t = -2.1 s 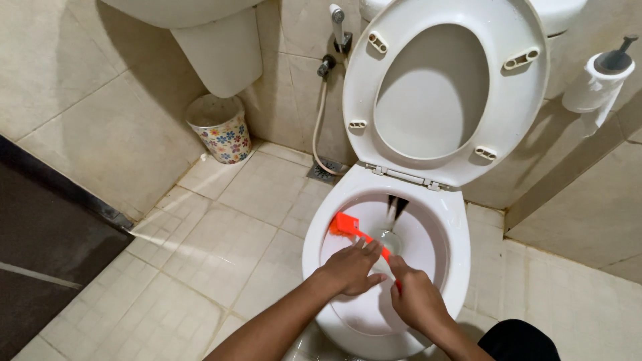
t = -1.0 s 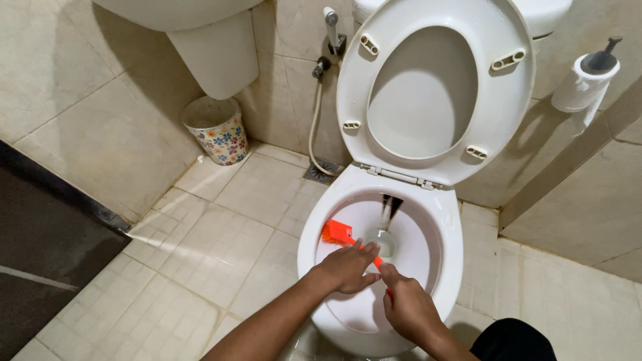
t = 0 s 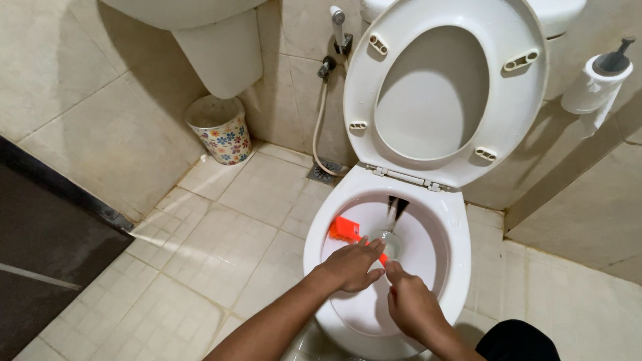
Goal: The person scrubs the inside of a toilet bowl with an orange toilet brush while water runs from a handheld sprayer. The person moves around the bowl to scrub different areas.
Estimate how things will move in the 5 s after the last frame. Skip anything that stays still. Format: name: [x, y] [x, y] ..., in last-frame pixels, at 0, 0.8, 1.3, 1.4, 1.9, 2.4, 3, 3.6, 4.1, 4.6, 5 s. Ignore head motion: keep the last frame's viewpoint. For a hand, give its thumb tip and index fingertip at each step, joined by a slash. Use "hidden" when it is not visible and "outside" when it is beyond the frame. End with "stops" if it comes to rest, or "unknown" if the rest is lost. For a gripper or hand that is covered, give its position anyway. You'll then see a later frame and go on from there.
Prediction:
orange toilet brush: [371, 248] [377, 230] [380, 231] [376, 235] [373, 237] [375, 238] [372, 241] [376, 236] [377, 235] [383, 234] [380, 230]
left hand: [379, 275]/[381, 243] [382, 271]/[384, 242] [382, 272]/[383, 242] [379, 271]/[382, 242] [378, 273]/[381, 242] [378, 272]/[382, 242] [380, 274]/[383, 243] [382, 275]/[382, 247] [377, 278]/[373, 248] [386, 270]/[385, 240] [387, 262]/[390, 233]
right hand: [396, 291]/[387, 263] [393, 272]/[393, 249] [395, 275]/[396, 254] [392, 281]/[390, 250] [388, 286]/[385, 252] [392, 284]/[390, 258] [389, 287]/[388, 261] [390, 277]/[390, 250] [391, 276]/[394, 255] [398, 274]/[398, 252] [396, 277]/[392, 242]

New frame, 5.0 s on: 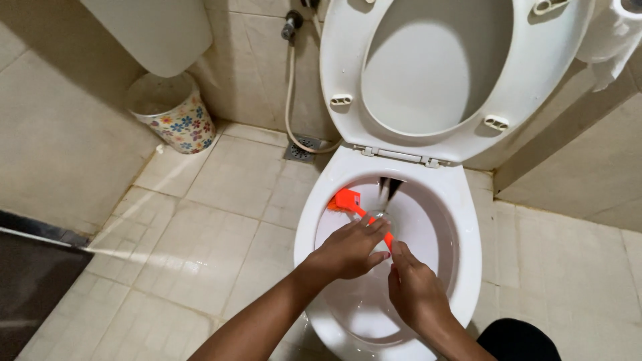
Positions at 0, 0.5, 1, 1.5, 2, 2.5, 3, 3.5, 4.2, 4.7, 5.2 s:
orange toilet brush: [375, 223] [373, 220] [382, 229] [401, 216] [456, 224] [468, 236] [468, 249] [471, 249] [460, 258] [464, 276] [461, 279]
left hand: [386, 257]/[386, 223] [382, 245]/[387, 215] [385, 238]/[386, 231] [398, 221]/[401, 220] [457, 248]/[457, 215] [456, 259]/[468, 228] [451, 268]/[466, 236] [456, 268]/[477, 238] [463, 277]/[479, 259] [468, 295]/[480, 269] [475, 306]/[475, 274]
right hand: [398, 274]/[391, 236] [401, 255]/[401, 238] [412, 255]/[412, 244] [438, 234]/[446, 234] [475, 245]/[499, 253] [482, 260]/[507, 267] [481, 266]/[503, 280] [484, 265]/[508, 279] [491, 272]/[513, 285] [505, 314]/[499, 301] [507, 318]/[501, 301]

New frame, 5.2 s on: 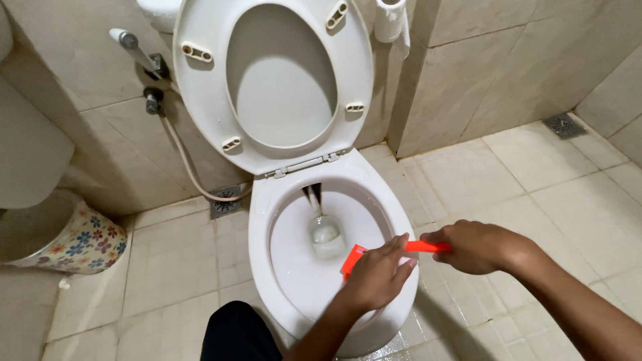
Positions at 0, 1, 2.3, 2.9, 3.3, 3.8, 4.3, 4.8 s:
orange toilet brush: [396, 248] [372, 254] [360, 245] [366, 151] [362, 106] outside outside hidden
left hand: [414, 263]/[404, 238] [394, 264]/[378, 243] [375, 250]/[372, 236] [393, 178]/[366, 151] [408, 143]/[364, 112] [510, 33]/[411, 20] unknown
right hand: [437, 258]/[428, 247] [404, 268]/[398, 256] [390, 255]/[393, 252] [412, 175]/[405, 156] [436, 125]/[434, 118] [547, 16]/[523, 28] unknown

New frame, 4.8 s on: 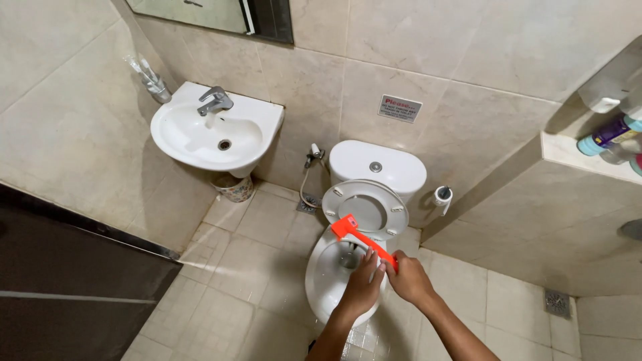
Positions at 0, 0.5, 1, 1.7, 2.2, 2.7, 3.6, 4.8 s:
orange toilet brush: [366, 241] [377, 217] [408, 246] [394, 286] [385, 288] [377, 284] [384, 296] [391, 306]
left hand: [382, 267]/[376, 252] [395, 231]/[386, 222] [432, 260]/[420, 252] [416, 291]/[405, 285] [400, 295]/[393, 287] [390, 294]/[384, 284] [398, 305]/[392, 296] [408, 317]/[399, 306]
right hand: [386, 261]/[394, 261] [399, 227]/[398, 220] [438, 259]/[434, 250] [418, 297]/[410, 283] [403, 299]/[397, 286] [392, 299]/[391, 288] [402, 310]/[399, 297] [415, 321]/[407, 306]

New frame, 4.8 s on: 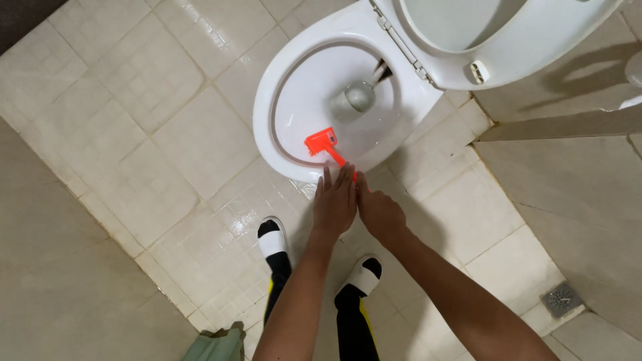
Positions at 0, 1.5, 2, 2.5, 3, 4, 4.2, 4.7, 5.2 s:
orange toilet brush: [339, 159] [346, 158] [344, 165] [320, 130] [322, 152] [315, 120] [317, 127] [321, 113] [339, 147]
left hand: [353, 186]/[350, 166] [361, 186]/[356, 165] [360, 179]/[354, 162] [335, 150]/[331, 133] [337, 176]/[334, 158] [326, 140]/[325, 124] [330, 146]/[328, 131] [332, 138]/[332, 122] [351, 173]/[350, 154]
right hand: [360, 196]/[362, 172] [360, 192]/[366, 170] [363, 184]/[365, 172] [332, 160]/[339, 142] [332, 170]/[337, 149] [322, 145]/[332, 131] [325, 145]/[333, 138] [327, 145]/[339, 134] [351, 174]/[360, 158]

